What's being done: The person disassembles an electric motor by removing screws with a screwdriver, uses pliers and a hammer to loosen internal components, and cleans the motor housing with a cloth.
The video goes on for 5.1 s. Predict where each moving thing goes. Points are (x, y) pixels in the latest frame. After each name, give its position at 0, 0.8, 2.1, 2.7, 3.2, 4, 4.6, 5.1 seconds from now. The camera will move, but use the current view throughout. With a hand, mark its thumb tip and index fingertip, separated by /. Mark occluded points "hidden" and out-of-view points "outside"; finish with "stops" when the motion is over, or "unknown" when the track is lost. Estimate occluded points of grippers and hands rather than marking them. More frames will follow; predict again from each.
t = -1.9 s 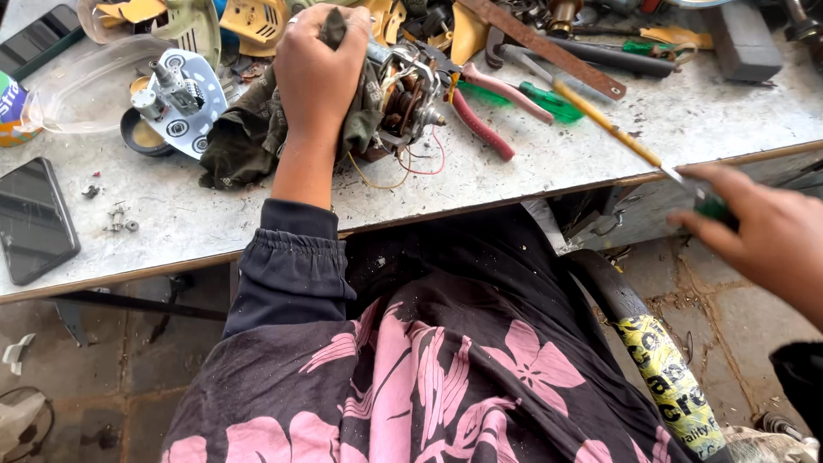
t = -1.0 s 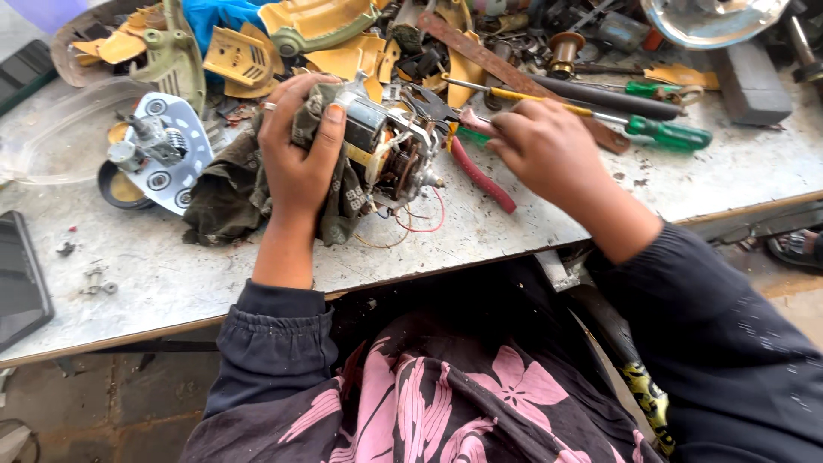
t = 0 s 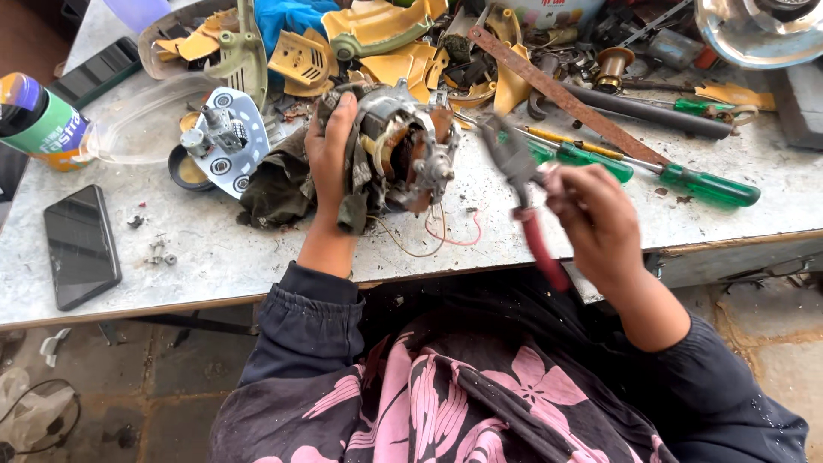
electric motor: (401, 148) (404, 147) (403, 148) (398, 144) (399, 147) (403, 136) (408, 130) (412, 112)
pliers with red and pink handles: (527, 186) (475, 212) (477, 208) (476, 204) (485, 197) (493, 196) (479, 164) (503, 125)
left hand: (341, 97)/(353, 102) (345, 104)/(359, 98) (340, 99)/(354, 97) (340, 101)/(354, 97) (336, 101)/(352, 91) (352, 87)/(368, 91) (373, 67)/(384, 77) (458, 176)/(386, 74)
right hand: (553, 198)/(555, 172) (508, 212)/(500, 178) (456, 266)/(504, 164) (455, 267)/(506, 161) (483, 236)/(511, 181) (518, 211)/(521, 169) (512, 175)/(506, 132) (519, 167)/(535, 123)

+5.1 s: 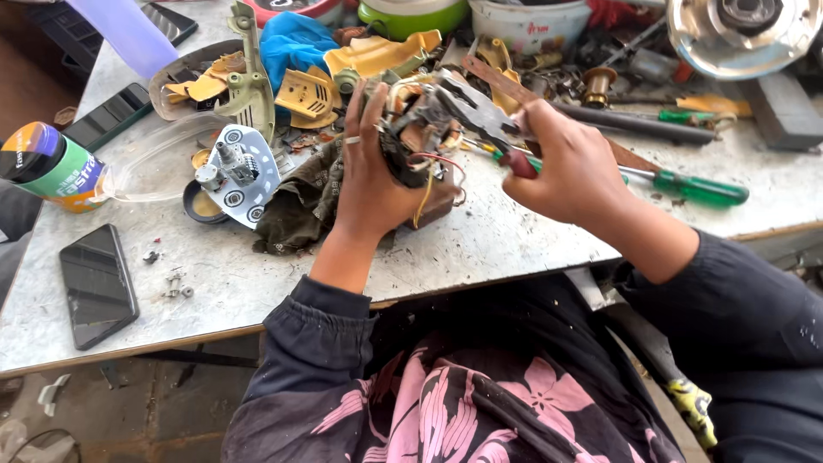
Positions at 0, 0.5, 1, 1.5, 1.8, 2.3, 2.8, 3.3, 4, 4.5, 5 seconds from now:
electric motor: (414, 126) (416, 129) (426, 126) (424, 132) (427, 135) (442, 133) (425, 125) (437, 122) stops
dark olive patterned cloth: (306, 203) (304, 182) (305, 180) (295, 174) (301, 177) (307, 166) (298, 169) (321, 130) (392, 96) (377, 109) (326, 104)
pliers with red and pink handles: (499, 131) (494, 139) (494, 144) (501, 143) (498, 147) (660, 104) (690, 90) stops
rusty flat metal blade: (521, 93) (521, 93) (521, 93) (521, 93) (521, 93) (521, 93) (521, 93) (521, 93) (548, 57) (561, 46) (584, 43)
claw hammer with dark handle: (617, 122) (617, 122) (617, 122) (617, 122) (617, 122) (617, 122) (617, 122) (587, 83) (601, 80) stops
left hand: (460, 181)/(389, 94) (451, 169)/(392, 89) (439, 178)/(401, 84) (427, 175)/(408, 81) (430, 173)/(416, 90) (427, 151)/(430, 99) (410, 139)/(420, 86) (410, 139)/(439, 110) (412, 129)/(405, 86) (397, 108)/(380, 64) (263, 111)/(307, 54)
right hand: (517, 170)/(529, 128) (516, 179)/(530, 140) (518, 179)/(529, 134) (533, 155)/(536, 120) (523, 158)/(512, 93) (672, 119)/(677, 80) (615, 111)/(614, 84) (598, 104)/(606, 80) (583, 113)/(587, 81) (610, 81)/(611, 80) (637, 76)/(631, 74)

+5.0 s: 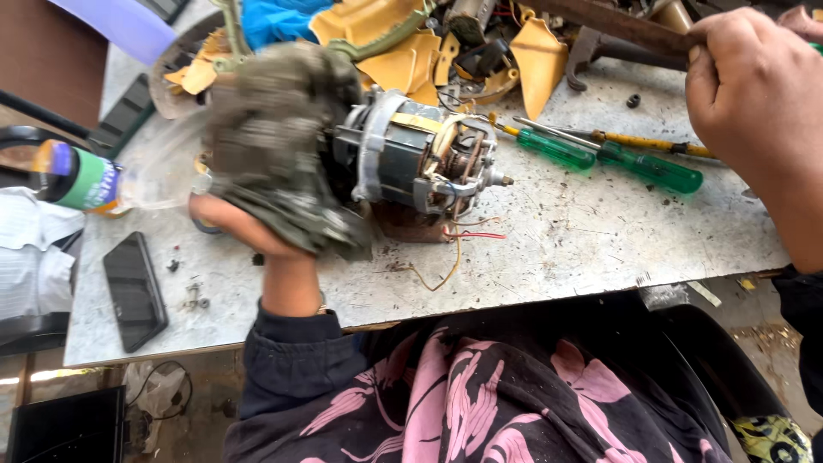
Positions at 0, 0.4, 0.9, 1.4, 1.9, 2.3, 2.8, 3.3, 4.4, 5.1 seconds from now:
electric motor: (414, 157) (463, 166) (362, 175) (377, 140) (377, 171) (374, 149) (363, 143) (373, 130) (379, 135) (374, 140)
dark olive patterned cloth: (283, 148) (329, 175) (374, 261) (352, 231) (269, 252) (287, 252) (271, 253) (263, 237) (270, 228) (260, 235)
rusty flat metal blade: (630, 28) (657, 31) (684, 36) outside (573, 185) (587, 126) (565, 178) stops
left hand: (201, 176)/(255, 88) (494, 225)/(478, 135) (369, 204)/(318, 159) (302, 146)/(305, 116) (293, 193)/(340, 141) (324, 159)/(334, 103) (343, 171)/(320, 106) (370, 176)/(338, 135) (396, 186)/(341, 130) (387, 197)/(342, 140)
right hand: (717, 55)/(709, 52) (714, 53)/(714, 47) (718, 63)/(724, 55) (771, 72)/(790, 43) (640, 192)/(637, 183) (630, 143)/(635, 119) (403, 208)/(380, 191) (391, 182)/(382, 168) (410, 183)/(392, 155) (417, 309)/(429, 286)

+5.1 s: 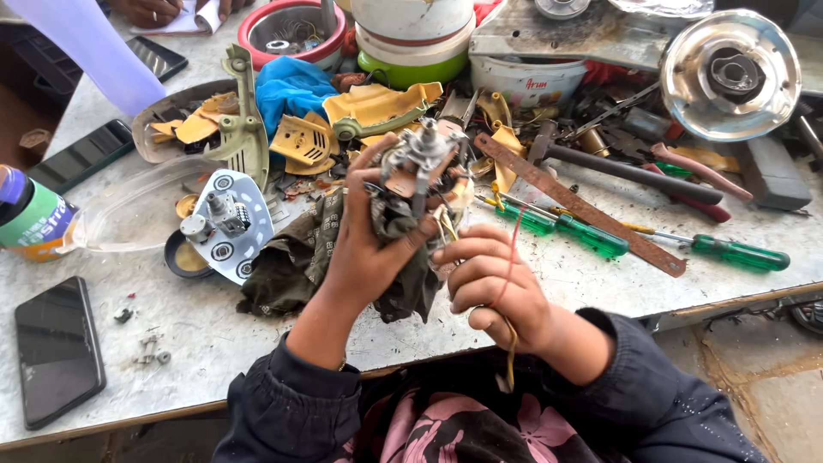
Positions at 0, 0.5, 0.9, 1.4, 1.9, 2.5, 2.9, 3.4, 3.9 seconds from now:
electric motor: (424, 174) (423, 179) (424, 174) (435, 178) (441, 186) (427, 178) (424, 175) (427, 175) (443, 178)
rusty flat metal blade: (579, 206) (579, 206) (579, 206) (579, 206) (578, 195) (655, 160) (567, 246) (561, 241) (599, 256)
left hand: (434, 221)/(397, 171) (417, 212)/(389, 157) (438, 228)/(393, 166) (459, 244)/(406, 167) (466, 249)/(414, 184) (455, 233)/(400, 178) (457, 225)/(402, 183) (466, 227)/(401, 188) (479, 228)/(412, 184)
right hand: (473, 313)/(466, 301) (428, 323)/(434, 309) (498, 276)/(474, 258) (466, 220)/(471, 225) (598, 211)/(604, 196) (702, 221)/(707, 201) (635, 291)/(612, 244) (660, 317)/(614, 256) (725, 337)/(654, 286)

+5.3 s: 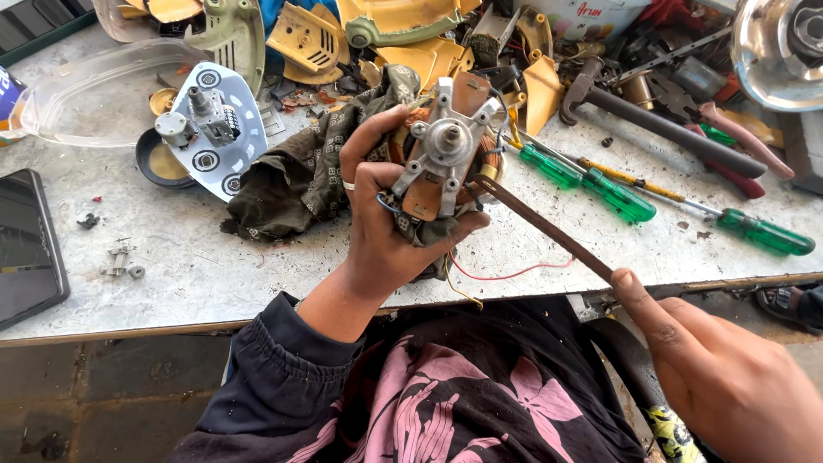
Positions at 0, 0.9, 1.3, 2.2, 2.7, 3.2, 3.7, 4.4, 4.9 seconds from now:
electric motor: (447, 152) (445, 173) (455, 190) (424, 169) (409, 165) (393, 151) (454, 157) (501, 142) (483, 133)
dark olive patterned cloth: (309, 174) (303, 164) (313, 154) (295, 165) (288, 175) (350, 111) (339, 139) (350, 133) (391, 127)
rusty flat metal blade: (579, 251) (684, 264) (654, 253) (619, 174) (610, 171) (622, 177) (629, 183) (605, 196) (605, 196)
left hand: (487, 219)/(412, 171) (475, 238)/(399, 188) (485, 246)/(415, 201) (453, 237)/(380, 168) (425, 220)/(364, 162) (424, 216)/(344, 158) (464, 188)/(449, 155) (489, 170)/(523, 103) (359, 29)/outside
right hand: (661, 345)/(627, 280) (740, 342)/(724, 287) (698, 320)/(686, 267) (641, 199)/(632, 156) (645, 189)/(644, 170) (647, 180)/(643, 168) (644, 185)/(645, 171) (656, 149)/(670, 121) (657, 141)/(662, 116)

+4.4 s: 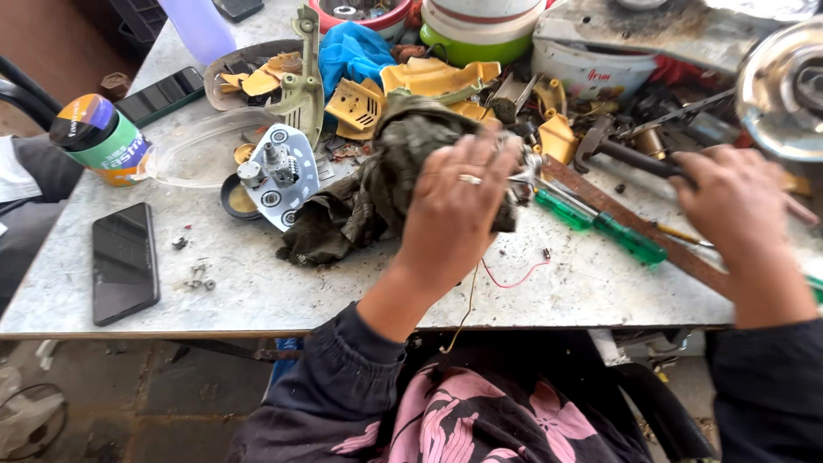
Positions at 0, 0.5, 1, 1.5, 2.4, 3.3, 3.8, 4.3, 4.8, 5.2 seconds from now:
electric motor: (502, 177) (483, 170) (492, 170) (485, 178) (487, 182) (491, 178) (481, 195) (489, 182) (499, 177) (496, 172)
dark olive patterned cloth: (379, 174) (408, 167) (404, 199) (400, 203) (403, 216) (419, 214) (416, 226) (423, 217) (422, 210) (426, 209)
claw hammer with dark handle: (662, 168) (677, 168) (685, 145) (756, 163) (561, 268) (596, 213) (567, 252) (580, 235) (590, 248) (562, 202)
left hand: (496, 202)/(515, 146) (382, 99)/(382, 62) (498, 178)/(460, 120) (479, 224)/(457, 130) (448, 161)/(444, 133) (440, 159)/(430, 134) (438, 164)/(434, 142) (438, 161)/(432, 134) (484, 225)/(453, 135) (488, 213)/(450, 131)
right hand: (672, 186)/(683, 161) (670, 179)/(671, 156) (686, 165)/(699, 139) (707, 212)/(725, 190) (570, 308)/(564, 262) (583, 282)/(581, 252) (568, 311)/(564, 254) (582, 293)/(589, 236) (592, 294)/(604, 232) (582, 260)/(594, 212)

